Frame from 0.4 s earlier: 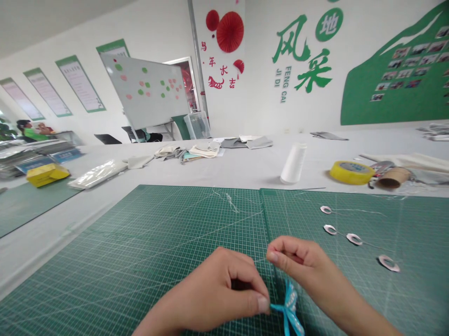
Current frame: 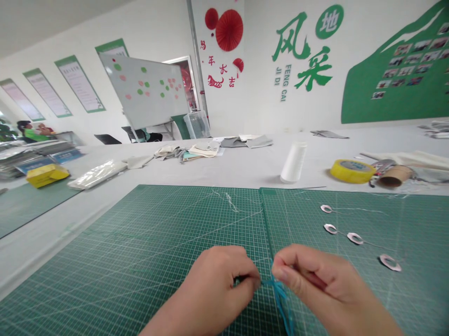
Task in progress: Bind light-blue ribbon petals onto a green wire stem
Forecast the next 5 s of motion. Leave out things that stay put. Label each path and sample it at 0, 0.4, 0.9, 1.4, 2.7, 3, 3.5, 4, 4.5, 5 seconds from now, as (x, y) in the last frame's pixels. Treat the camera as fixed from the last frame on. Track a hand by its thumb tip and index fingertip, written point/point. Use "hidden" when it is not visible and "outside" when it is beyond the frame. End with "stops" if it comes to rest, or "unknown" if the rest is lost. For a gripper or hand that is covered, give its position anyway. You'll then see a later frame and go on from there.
light-blue ribbon petals on green wire stem: (278, 289) (256, 241) (254, 236) (285, 301) (253, 239) (280, 297) (265, 272) (253, 243) (258, 250) (251, 247)
left hand: (251, 276)/(258, 298) (242, 243)/(243, 259) (241, 238)/(240, 254) (266, 300)/(269, 314) (241, 240)/(238, 256) (260, 293)/(263, 308) (245, 268)/(250, 288) (241, 246)/(241, 260) (246, 253)/(243, 265) (244, 248)/(239, 261)
right hand: (273, 265)/(280, 289) (265, 274)/(269, 299) (261, 262)/(267, 280) (262, 258)/(268, 274) (260, 271)/(272, 297) (267, 255)/(269, 273) (273, 272)/(275, 291) (264, 281)/(263, 299) (262, 264)/(267, 287) (271, 253)/(271, 236)

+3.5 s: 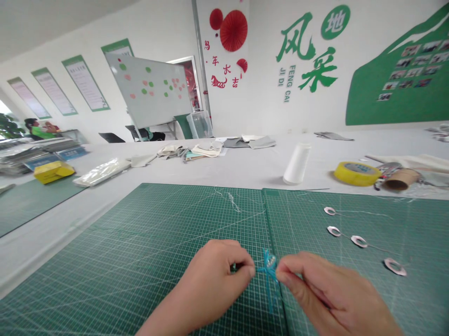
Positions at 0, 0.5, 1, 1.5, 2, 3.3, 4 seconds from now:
light-blue ribbon petals on green wire stem: (269, 271) (257, 243) (262, 250) (256, 246) (264, 253) (264, 245) (285, 312)
left hand: (248, 267)/(254, 287) (245, 245)/(245, 258) (251, 252)/(248, 263) (249, 247)/(244, 260) (255, 260)/(252, 272) (258, 258)/(251, 268) (264, 311)/(270, 324)
right hand: (278, 271)/(280, 290) (268, 280)/(267, 298) (266, 263)/(271, 286) (275, 253)/(275, 236) (289, 259)/(281, 262) (261, 260)/(265, 277) (258, 277)/(272, 295)

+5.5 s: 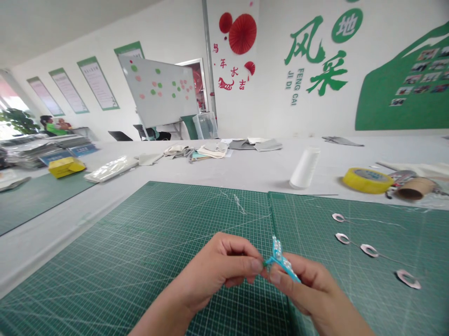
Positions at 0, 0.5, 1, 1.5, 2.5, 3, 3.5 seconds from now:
light-blue ribbon petals on green wire stem: (279, 259) (289, 322) (270, 264) (267, 246) (293, 326) (271, 268) (268, 247)
left hand: (264, 268)/(265, 278) (261, 318)/(273, 332) (251, 269)/(255, 285) (253, 253)/(253, 265) (270, 326)/outside (253, 274)/(254, 290) (254, 254)/(253, 267)
right hand: (267, 271)/(274, 291) (269, 288)/(285, 299) (281, 280)/(277, 293) (282, 286)/(275, 295) (269, 277)/(281, 296) (281, 291)/(282, 312) (286, 287)/(277, 306)

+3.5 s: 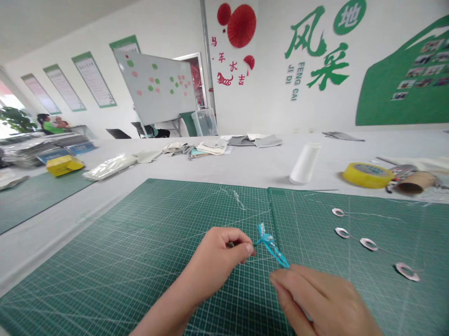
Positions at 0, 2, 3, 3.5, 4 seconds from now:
light-blue ribbon petals on green wire stem: (267, 242) (266, 236) (292, 322) (270, 259) (267, 240)
left hand: (254, 249)/(252, 262) (254, 241)/(255, 251) (268, 322)/(278, 335) (256, 267)/(257, 279) (256, 245)/(256, 256)
right hand: (286, 281)/(277, 300) (275, 266)/(280, 290) (271, 274)/(282, 295) unknown

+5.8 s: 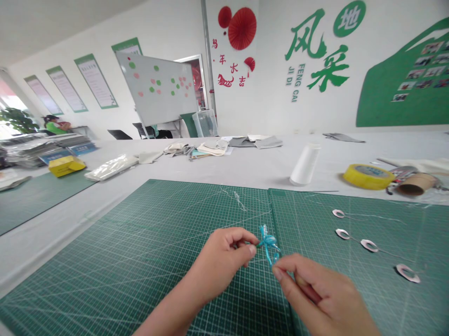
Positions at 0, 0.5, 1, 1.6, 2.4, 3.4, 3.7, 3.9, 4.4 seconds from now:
light-blue ribbon petals on green wire stem: (267, 243) (267, 238) (291, 283) (271, 262) (264, 230) (276, 269) (272, 247) (272, 243) (269, 236)
left hand: (257, 249)/(260, 251) (259, 245)/(258, 248) (270, 279)/(270, 284) (259, 267)/(262, 279) (254, 233)/(252, 244) (258, 269)/(258, 287) (257, 251)/(260, 267) (258, 248)/(261, 265) (258, 240)/(257, 251)
right hand: (276, 272)/(277, 290) (269, 261)/(277, 283) (268, 259)/(275, 277) (275, 259)/(284, 281) (273, 255)/(278, 279) (278, 264)/(282, 285) unknown

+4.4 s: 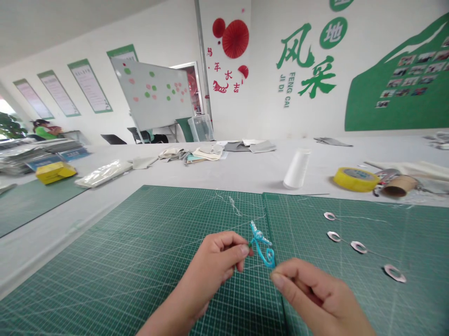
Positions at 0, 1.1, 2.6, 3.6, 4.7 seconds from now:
light-blue ribbon petals on green wire stem: (260, 243) (285, 318) (274, 270) (266, 262) (224, 215)
left hand: (250, 247)/(249, 259) (260, 316)/outside (261, 271)/(263, 287) (254, 264)/(261, 274) (220, 217)/(218, 228)
right hand: (274, 276)/(275, 299) (267, 279)/(278, 297) (260, 264)/(267, 281) (277, 276)/(284, 304) (288, 241)/(293, 253)

